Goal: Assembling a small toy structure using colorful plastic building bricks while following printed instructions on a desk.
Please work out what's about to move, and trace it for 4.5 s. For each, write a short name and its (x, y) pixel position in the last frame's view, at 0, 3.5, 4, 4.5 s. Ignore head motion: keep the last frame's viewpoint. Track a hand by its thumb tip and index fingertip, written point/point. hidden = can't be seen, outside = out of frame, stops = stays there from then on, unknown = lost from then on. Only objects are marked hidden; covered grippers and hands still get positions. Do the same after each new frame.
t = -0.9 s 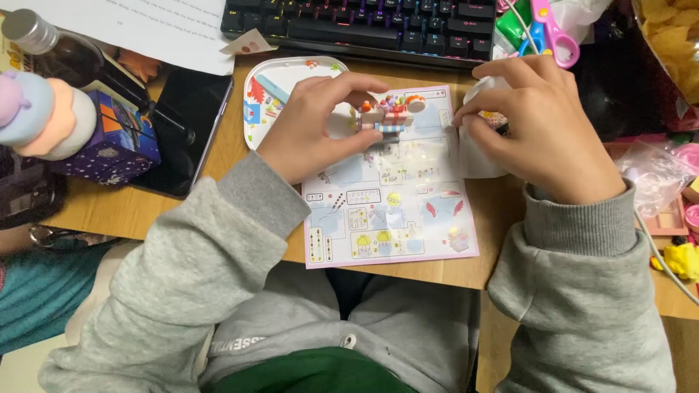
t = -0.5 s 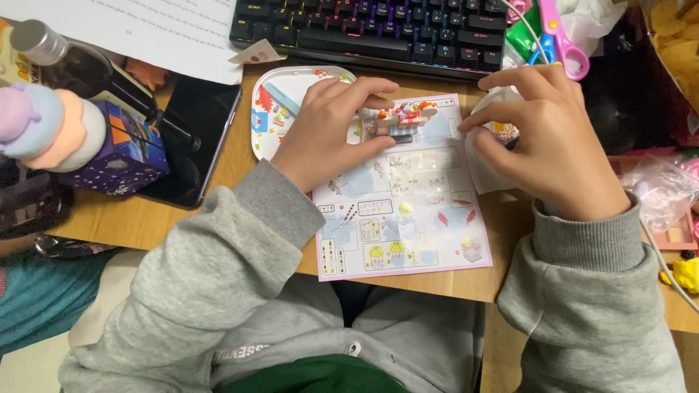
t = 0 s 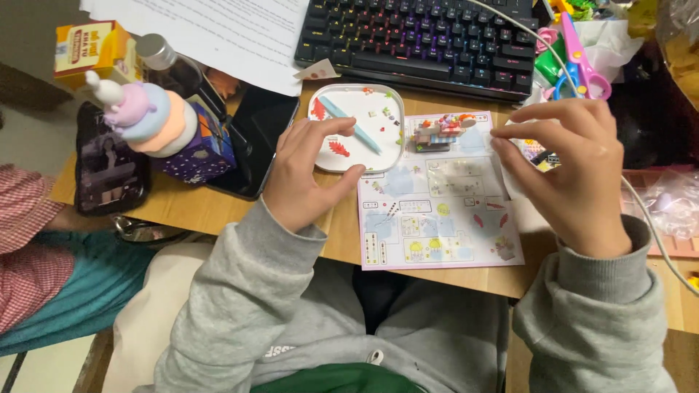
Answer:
small colorful brick model: (440, 132) (440, 132) (445, 109) (444, 101)
left hand: (361, 166)/(352, 127) (405, 162)/(409, 113) (436, 118)/(430, 100) (490, 187)/(572, 124)

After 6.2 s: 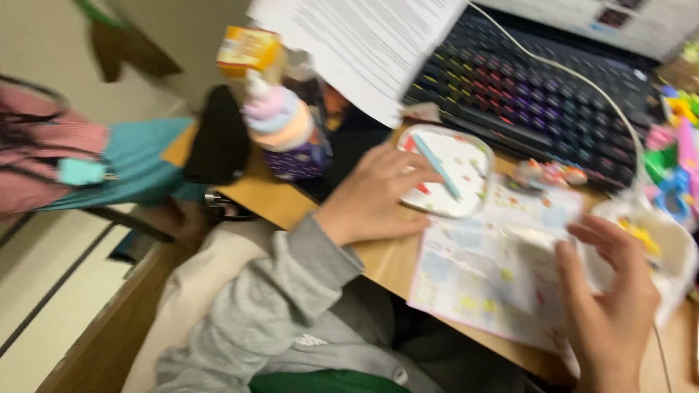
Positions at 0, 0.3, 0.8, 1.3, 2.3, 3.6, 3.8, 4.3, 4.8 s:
pink-bordered instruction sheet: (497, 262) (497, 262) (496, 253) (494, 260) (498, 267) (499, 267) (499, 271) (495, 276) (495, 276)
left hand: (426, 220)/(438, 181) (429, 217)/(425, 204) (434, 250)/(437, 219) (432, 256)/(437, 217) (425, 243)/(426, 215) (425, 260)/(428, 216) stops
right hand: (564, 246)/(586, 222) (528, 300)/(524, 276) (531, 286)/(564, 260) (524, 297)/(547, 259) (529, 305)/(560, 276) (514, 311)/(514, 288) stops

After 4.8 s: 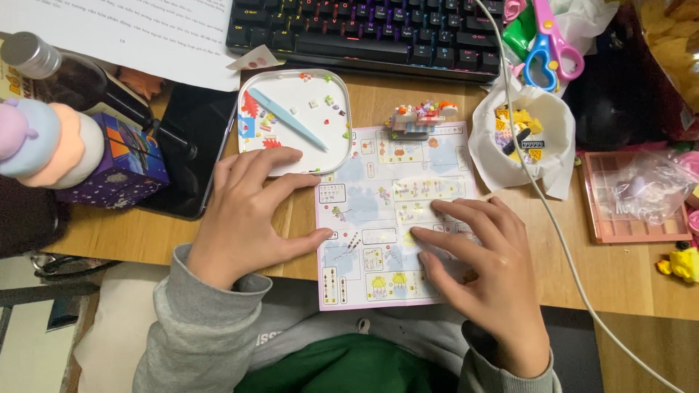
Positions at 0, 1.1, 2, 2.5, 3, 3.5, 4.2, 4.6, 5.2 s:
left hand: (328, 235)/(314, 183) (270, 189)/(268, 161) (220, 135)/(231, 103) (298, 181)/(311, 171) (261, 163)/(271, 156) (248, 182)/(243, 162) (319, 236)/(302, 203) (315, 224)/(299, 195) (209, 140)/(231, 116)
right hand: (425, 250)/(416, 232) (432, 251)/(424, 236) (435, 248)/(429, 216) (517, 267)/(503, 251) (571, 201)/(563, 178) (522, 176)/(529, 161) (528, 176)/(533, 166) (528, 179)/(535, 162) (530, 180)/(534, 169)

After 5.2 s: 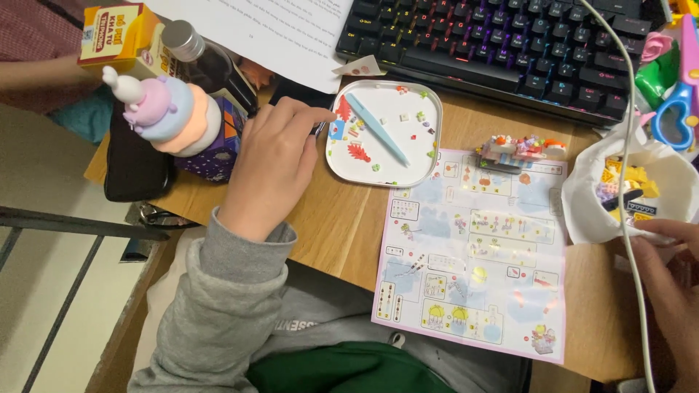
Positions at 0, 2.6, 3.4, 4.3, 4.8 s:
left hand: (307, 136)/(332, 117) (392, 187)/(401, 175) (320, 163)/(332, 140) (331, 124)/(341, 118) (326, 133)/(339, 120)
right hand: (631, 240)/(639, 229) outside (473, 214)/(460, 200) (471, 222)/(456, 202) (475, 220)/(462, 201)

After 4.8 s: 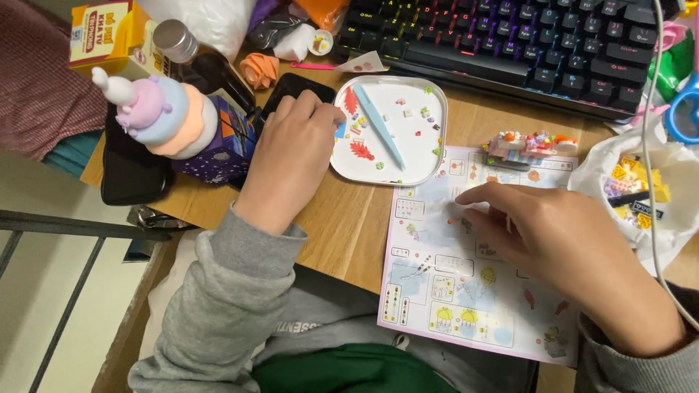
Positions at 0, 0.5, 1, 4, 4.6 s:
stack of white printed text pages: (283, 49) (283, 49) (283, 49) outside outside
left hand: (324, 133)/(337, 119) (325, 120)/(327, 124) (348, 120)/(333, 124) outside (395, 48)/outside
right hand: (480, 222)/(466, 202) (481, 215)/(473, 197) (494, 198)/(483, 169) (497, 192)/(494, 184) (509, 180)/(501, 163)

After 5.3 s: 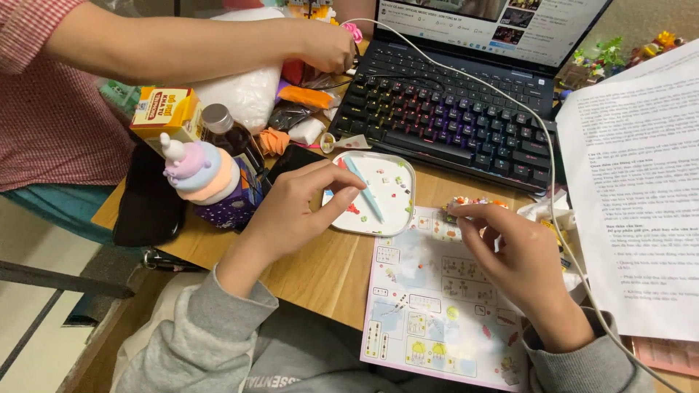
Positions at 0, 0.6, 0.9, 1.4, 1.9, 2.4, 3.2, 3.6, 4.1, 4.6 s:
left hand: (354, 189)/(363, 188) (379, 12)/(364, 63) (388, 11)/(366, 71) (391, 6)/(368, 55) (315, 214)/(334, 196) (335, 180)/(362, 164) (352, 206)/(363, 204) stops
right hand: (465, 225)/(455, 212) (467, 223)/(457, 213) (467, 224)/(457, 212) (468, 219)/(459, 207) (481, 215)/(472, 211) (478, 211)/(468, 202) (485, 208)/(484, 189) (482, 209)/(479, 191) stops

